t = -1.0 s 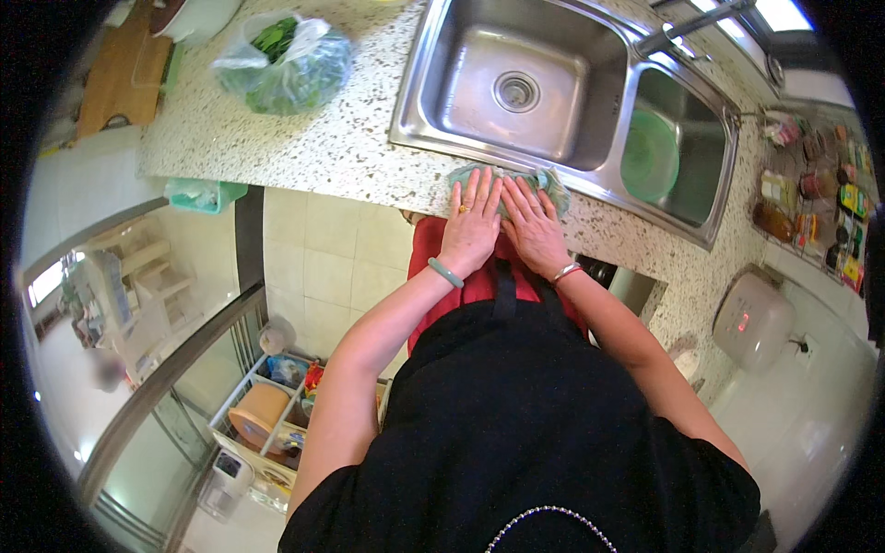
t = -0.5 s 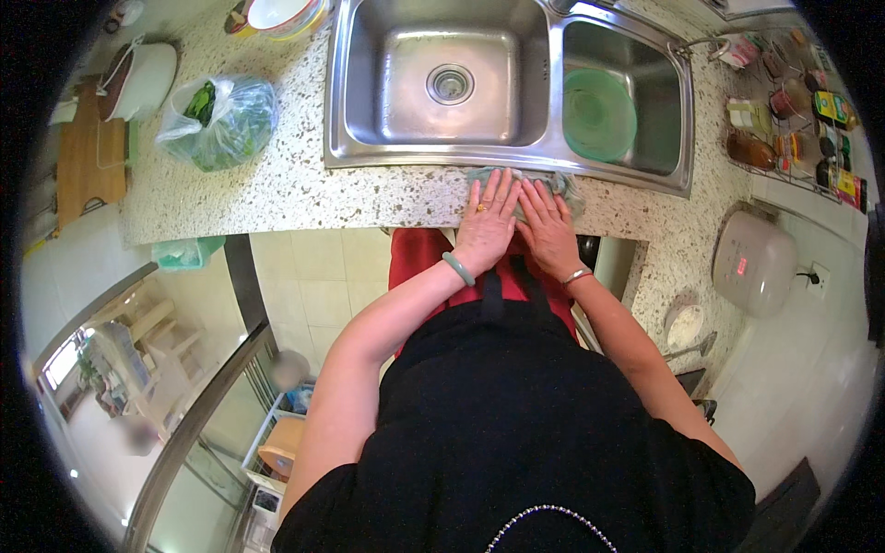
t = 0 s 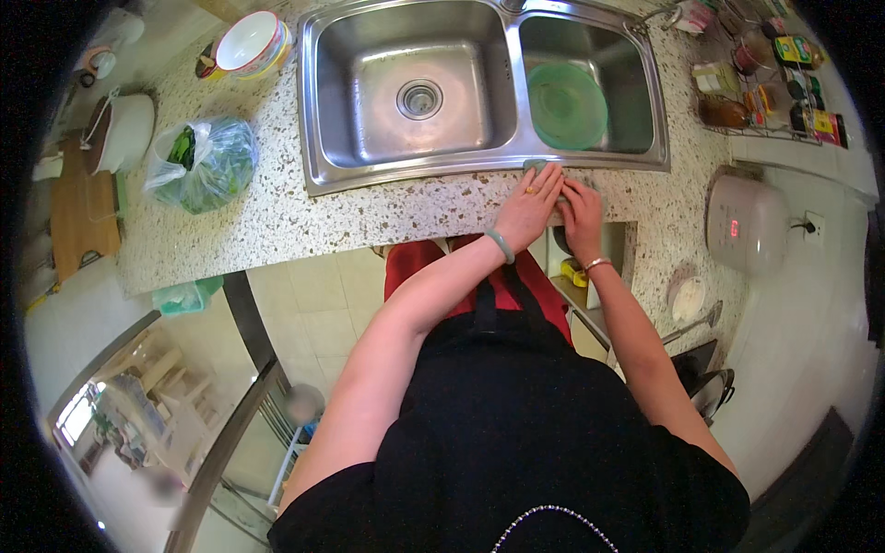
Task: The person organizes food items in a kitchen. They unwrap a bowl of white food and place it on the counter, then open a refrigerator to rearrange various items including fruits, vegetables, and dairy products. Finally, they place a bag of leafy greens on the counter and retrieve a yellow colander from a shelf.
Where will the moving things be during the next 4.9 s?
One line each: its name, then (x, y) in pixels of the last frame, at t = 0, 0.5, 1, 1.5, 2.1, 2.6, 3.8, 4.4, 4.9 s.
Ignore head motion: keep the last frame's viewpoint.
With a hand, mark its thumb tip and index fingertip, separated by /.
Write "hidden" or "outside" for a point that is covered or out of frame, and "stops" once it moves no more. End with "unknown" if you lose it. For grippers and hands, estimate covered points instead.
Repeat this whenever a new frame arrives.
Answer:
green-grey cleaning cloth: (553, 180) (556, 158) (452, 164) (366, 181) (507, 189) (570, 180) hidden hidden hidden
left hand: (547, 207)/(561, 176) (532, 169)/(548, 150) (420, 182)/(425, 158) (353, 223)/(338, 189) (496, 244)/(489, 192) (558, 221)/(558, 179) (256, 432)/(239, 408) (326, 498)/(312, 490) (353, 499)/(346, 496)
right hand: (561, 204)/(563, 186) (545, 167)/(553, 154) (425, 183)/(435, 160) (351, 222)/(345, 186) (491, 229)/(497, 192) (561, 199)/(569, 174) (223, 367)/(225, 372) (271, 476)/(286, 478) (305, 487)/(320, 487)

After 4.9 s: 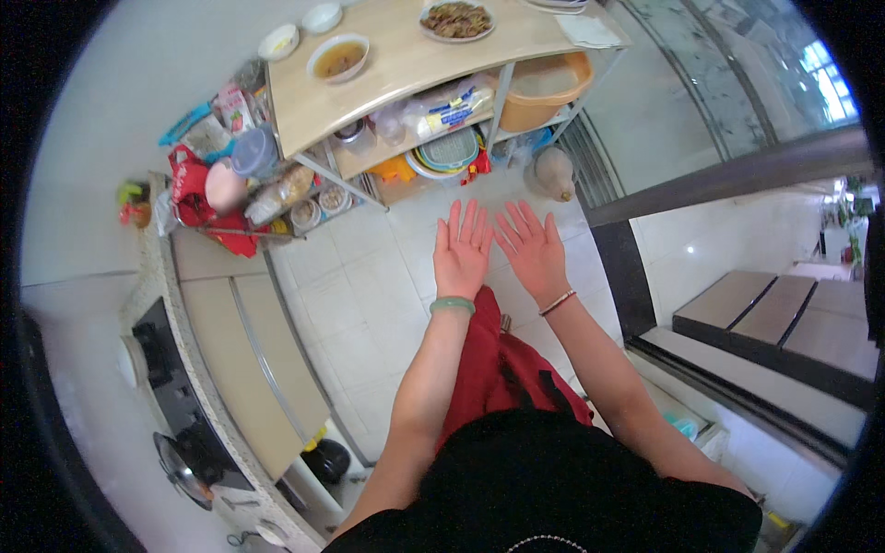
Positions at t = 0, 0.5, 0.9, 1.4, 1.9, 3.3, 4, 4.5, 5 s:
yellow plastic colander: (447, 165) (447, 165) (447, 165) (444, 166) (449, 158) (428, 205) (362, 372) (400, 546) outside
left hand: (441, 220)/(459, 201) (428, 183)/(440, 176) (429, 175)/(435, 172) (438, 170)/(437, 170) (446, 161)/(439, 167) (422, 239)/(408, 233) (385, 409)/(372, 411) outside outside
right hand: (551, 212)/(519, 201) (502, 165)/(484, 169) (481, 159)/(479, 172) (480, 154)/(478, 156) (477, 144)/(477, 146) (454, 161)/(439, 172) (338, 321)/(336, 323) (361, 546)/(352, 535) outside

